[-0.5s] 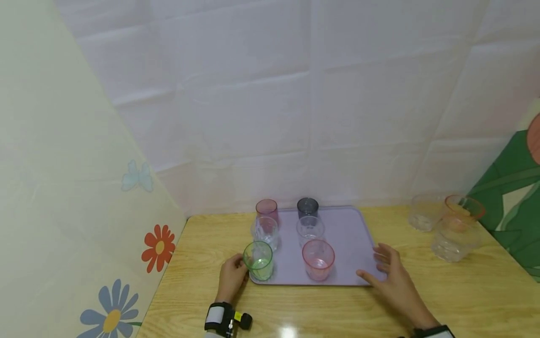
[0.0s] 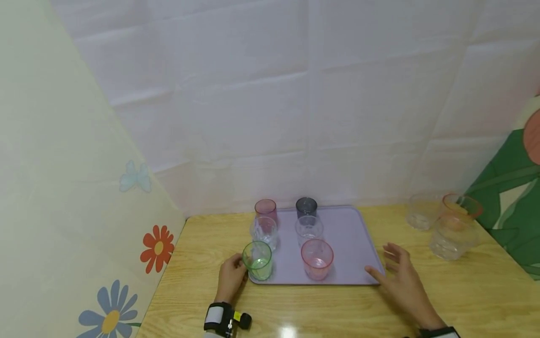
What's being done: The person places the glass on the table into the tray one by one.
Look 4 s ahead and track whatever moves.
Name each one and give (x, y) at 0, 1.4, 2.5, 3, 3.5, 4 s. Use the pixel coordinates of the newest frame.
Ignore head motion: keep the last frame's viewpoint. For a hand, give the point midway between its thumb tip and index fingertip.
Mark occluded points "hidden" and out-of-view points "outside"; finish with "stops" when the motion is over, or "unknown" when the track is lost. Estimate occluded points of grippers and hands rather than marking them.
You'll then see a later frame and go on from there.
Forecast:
right hand: (389, 256) (440, 256) (472, 257) (475, 249) (471, 243) (472, 236)

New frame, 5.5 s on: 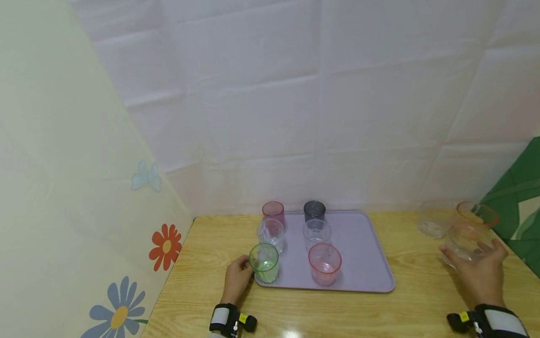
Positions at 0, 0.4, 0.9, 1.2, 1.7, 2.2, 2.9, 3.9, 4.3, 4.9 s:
clear glass: (466, 245) (466, 245) (464, 246) (459, 245) (446, 244) (439, 242) (427, 238) (406, 233) (398, 231) (390, 228)
right hand: (485, 241) (483, 241) (476, 241) (471, 241) (458, 239) (451, 235) (440, 231) (418, 226) (411, 223) (403, 221)

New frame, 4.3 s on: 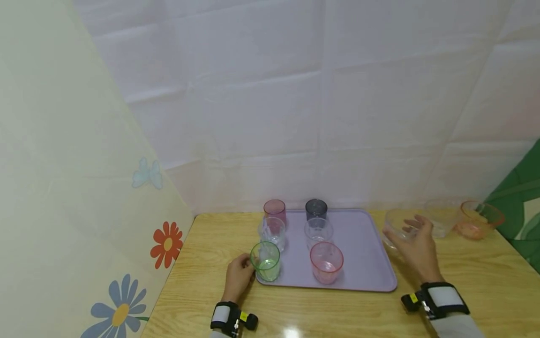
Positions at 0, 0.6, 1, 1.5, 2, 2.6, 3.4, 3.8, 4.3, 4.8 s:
clear glass: (401, 230) (392, 228) (387, 226) (381, 224) (375, 223) (372, 220) (364, 217) (363, 216) (361, 215) (358, 214)
right hand: (414, 223) (406, 221) (401, 220) (394, 218) (388, 217) (384, 214) (377, 212) (376, 210) unknown

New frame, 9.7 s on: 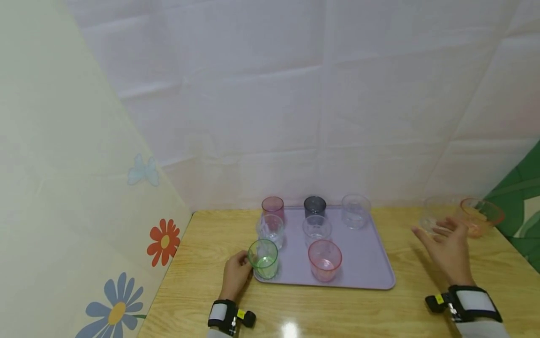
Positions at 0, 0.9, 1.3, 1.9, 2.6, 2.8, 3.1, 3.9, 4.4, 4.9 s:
clear glass: (438, 215) (438, 215) (438, 216) (435, 217) (434, 217) (434, 218) (435, 219) (435, 221) (433, 223) (428, 225)
right hand: (444, 224) (456, 224) (456, 219) (454, 220) (448, 217) (445, 215) (445, 216) (448, 217) (445, 218) (441, 219)

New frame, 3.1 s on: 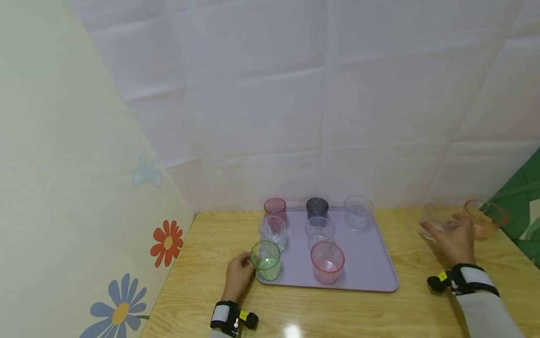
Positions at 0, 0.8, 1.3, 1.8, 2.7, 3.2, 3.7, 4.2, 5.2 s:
clear glass: (439, 221) (439, 222) (437, 225) (432, 226) (419, 228) (413, 229) (409, 230) (405, 232) (390, 234)
right hand: (449, 217) (452, 219) (449, 220) (445, 221) (430, 223) (424, 224) (421, 225) (416, 227) (402, 230)

